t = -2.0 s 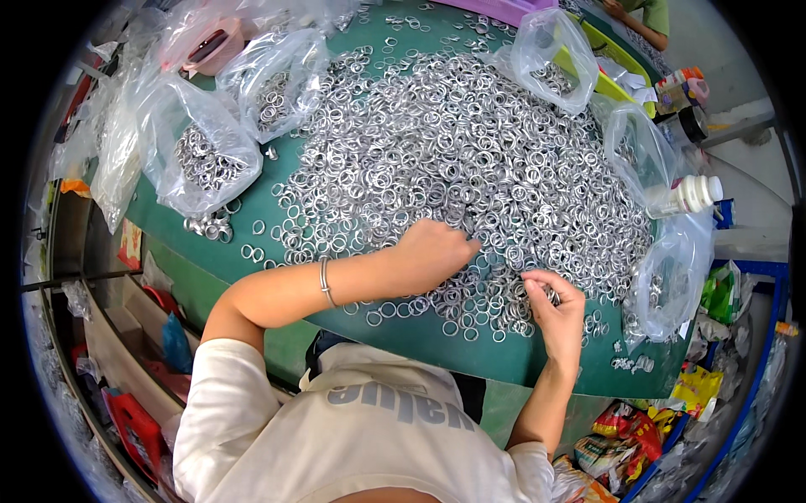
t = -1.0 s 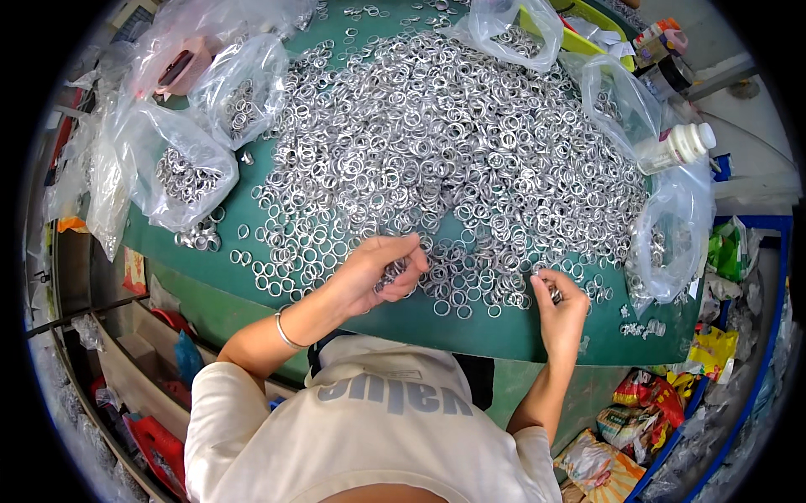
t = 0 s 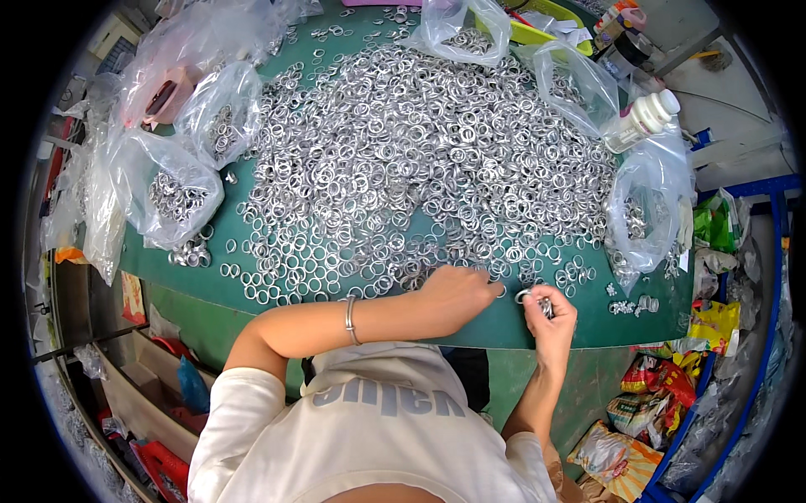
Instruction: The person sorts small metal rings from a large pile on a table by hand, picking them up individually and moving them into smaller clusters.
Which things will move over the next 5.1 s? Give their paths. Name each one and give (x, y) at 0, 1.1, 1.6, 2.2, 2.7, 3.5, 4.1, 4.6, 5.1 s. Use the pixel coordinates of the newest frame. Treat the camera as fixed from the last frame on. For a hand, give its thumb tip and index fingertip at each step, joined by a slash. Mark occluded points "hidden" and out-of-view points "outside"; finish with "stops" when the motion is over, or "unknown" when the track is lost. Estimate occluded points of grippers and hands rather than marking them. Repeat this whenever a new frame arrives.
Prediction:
handful of silver metal rings: hidden hidden (405, 276) (414, 287) (416, 266) (415, 226) (160, 190) hidden hidden
handful of silver metal rings: (542, 306) (509, 312) (527, 303) (463, 267) hidden hidden hidden hidden hidden
left hand: (473, 303)/(488, 290) (469, 282)/(475, 268) (426, 248)/(447, 250) (398, 243)/(442, 234) (393, 227)/(435, 214) (404, 239)/(417, 234) (139, 178)/(141, 170) (311, 239)/(314, 221) (355, 262)/(357, 249)
right hand: (524, 300)/(527, 295) (490, 309)/(501, 290) (508, 294)/(503, 290) (489, 241)/(470, 238) (450, 251)/(442, 225) (379, 242)/(376, 226) (431, 236)/(427, 228) (403, 260)/(402, 243) (459, 262)/(461, 250)

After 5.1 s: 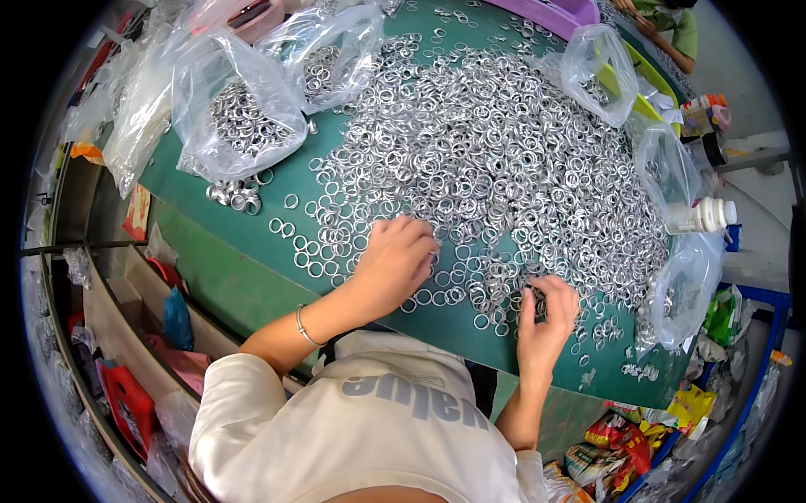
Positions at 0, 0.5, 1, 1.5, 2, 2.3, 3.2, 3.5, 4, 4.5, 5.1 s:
left hand: (427, 261)/(437, 250) (436, 263)/(446, 251) (453, 279)/(475, 268) (479, 298)/(501, 286) (460, 284)/(479, 271) (478, 286)/(488, 277) (484, 279)/(502, 274) (483, 286)/(502, 273) (493, 281)/(502, 265) (475, 274)/(493, 261) (501, 300)/(510, 288)
right hand: (527, 292)/(534, 282) (532, 293)/(538, 292) (500, 303)/(515, 290) (522, 303)/(533, 293) (528, 305)/(538, 295) (500, 297)/(509, 290) (526, 301)/(530, 290) (532, 304)/(534, 294) (515, 300)/(527, 283) (531, 291)/(540, 279) (561, 292)/(563, 281)

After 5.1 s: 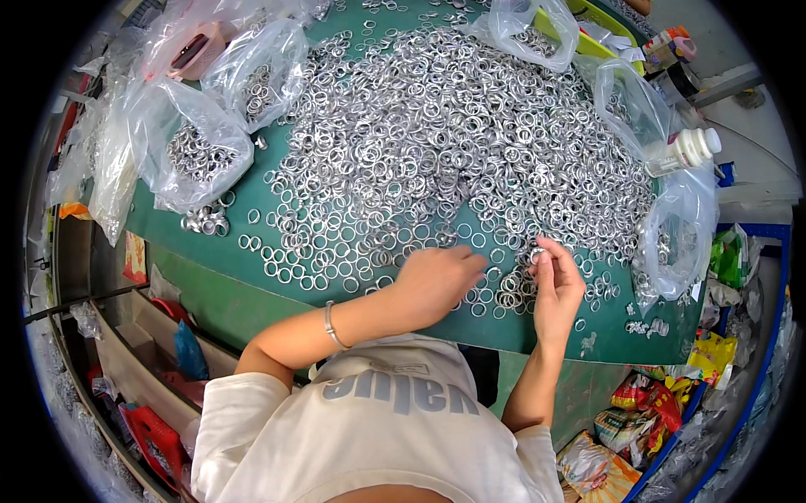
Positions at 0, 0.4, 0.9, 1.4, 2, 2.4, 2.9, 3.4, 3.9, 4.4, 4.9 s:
handful of silver metal rings: hidden (480, 261) hidden hidden hidden hidden (394, 269) hidden hidden hidden hidden
handful of silver metal rings: (536, 255) (559, 280) hidden hidden hidden (493, 271) (500, 264) (507, 258) (513, 251) (455, 247) (440, 237)
left hand: (474, 274)/(482, 260) (495, 262)/(495, 263) (415, 268)/(429, 274) (407, 286)/(406, 272) (387, 293)/(388, 273) (416, 275)/(418, 260) (420, 272)/(424, 265) (395, 251)/(414, 261) (371, 271)/(386, 264) (347, 279)/(349, 270) (332, 279)/(329, 262)
right hand: (537, 256)/(538, 243) (572, 270)/(564, 263) (488, 299)/(495, 278) (478, 284)/(486, 266) (429, 284)/(441, 268) (487, 261)/(490, 268) (460, 242)/(469, 235) (461, 240)/(470, 239) (485, 234)/(490, 241) (426, 236)/(427, 229) (445, 210)/(439, 216)

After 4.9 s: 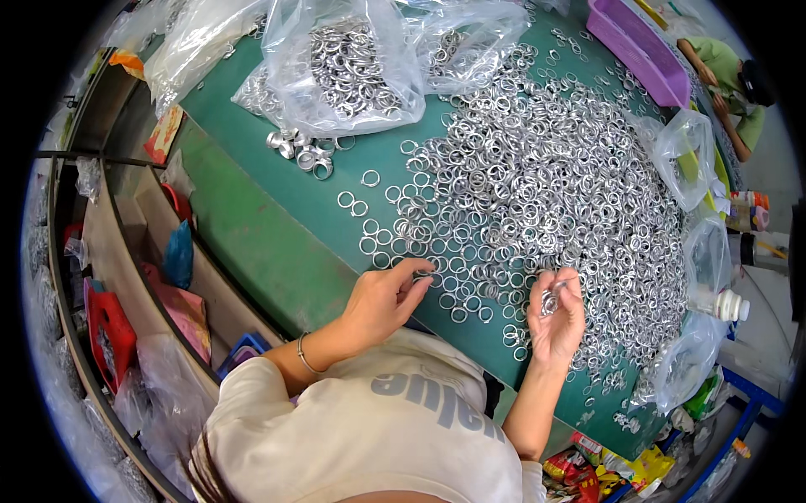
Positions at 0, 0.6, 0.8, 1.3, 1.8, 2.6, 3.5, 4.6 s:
handful of silver metal rings: (550, 299) (552, 304) (541, 299) hidden hidden (526, 258) (532, 253) (574, 288)
left hand: (424, 283)/(429, 266) (414, 277)/(415, 249) (414, 258)/(417, 233) (415, 255)/(417, 240) (458, 262)/(465, 244) (467, 244)/(475, 236) (473, 239)/(480, 228) (502, 246)/(508, 245)
right hand: (567, 279)/(558, 281) (533, 285)/(537, 279) (544, 263)/(529, 257) (494, 288)/(496, 267) (502, 243)/(509, 236) (507, 243)/(508, 233) (528, 245)/(532, 242) (607, 266)/(582, 274)

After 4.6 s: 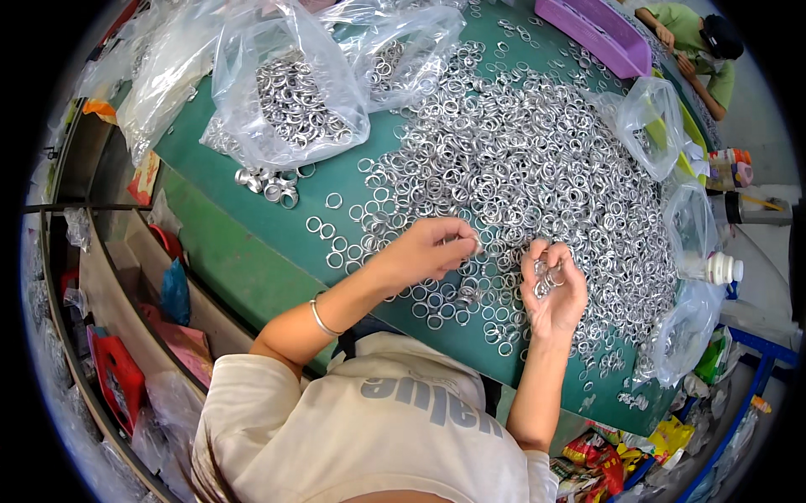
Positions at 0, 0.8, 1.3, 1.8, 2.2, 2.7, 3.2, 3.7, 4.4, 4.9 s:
handful of silver metal rings: (547, 278) (524, 269) (536, 257) (554, 274) (555, 286) (533, 276) (547, 278) (532, 260) (573, 279) (574, 285)
left hand: (468, 246)/(475, 245) (445, 244)/(463, 240) (464, 272)/(473, 266) (465, 274)/(471, 267) (470, 270)/(474, 257) (480, 263)/(481, 253) (460, 236)/(474, 248) (480, 280)/(482, 272) (477, 271)/(466, 265) (465, 267)/(461, 264)
right hand: (578, 251)/(553, 263) (522, 250)/(521, 251) (522, 245)/(529, 235) (529, 259)/(533, 262) (565, 259)/(559, 269) (514, 260)/(521, 255) (551, 253)/(544, 263) (518, 246)/(522, 239) (580, 252)/(573, 247) (491, 258)/(492, 258)

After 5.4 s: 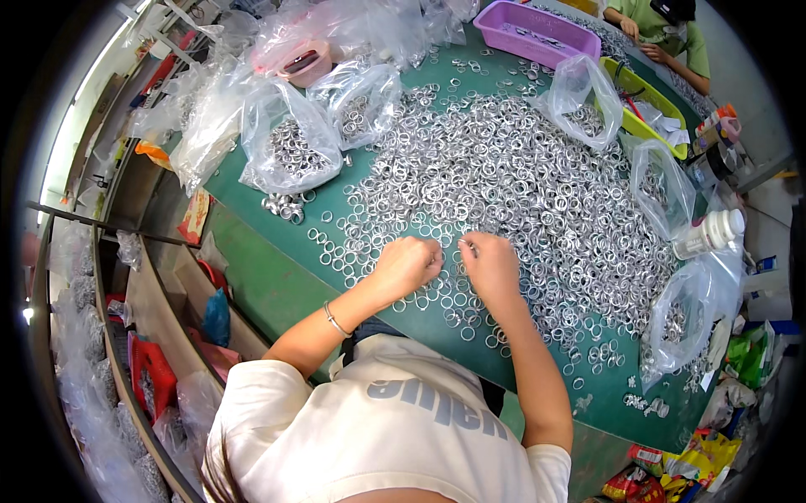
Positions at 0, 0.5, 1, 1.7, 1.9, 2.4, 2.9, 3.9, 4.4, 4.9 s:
handful of silver metal rings: hidden hidden (462, 300) (485, 290) (484, 272) (282, 138) hidden hidden hidden hidden
handful of silver metal rings: (524, 267) (530, 274) (521, 286) hidden hidden hidden hidden hidden hidden hidden
left hand: (437, 263)/(434, 258) (436, 260)/(437, 244) (469, 288)/(484, 285) (490, 258)/(499, 263) (478, 241)/(485, 248) (266, 123)/(272, 122) (282, 132)/(273, 117) (362, 240)/(366, 226) (357, 226)/(359, 218) (399, 227)/(409, 206)
right hand: (461, 247)/(466, 246) (536, 237)/(525, 245) (541, 255)/(530, 262) (489, 285)/(474, 276) (514, 290)/(494, 283) (508, 273)/(492, 278) (487, 281)/(483, 278) (443, 266)/(450, 244) (429, 265)/(435, 241) (461, 245)/(466, 222)

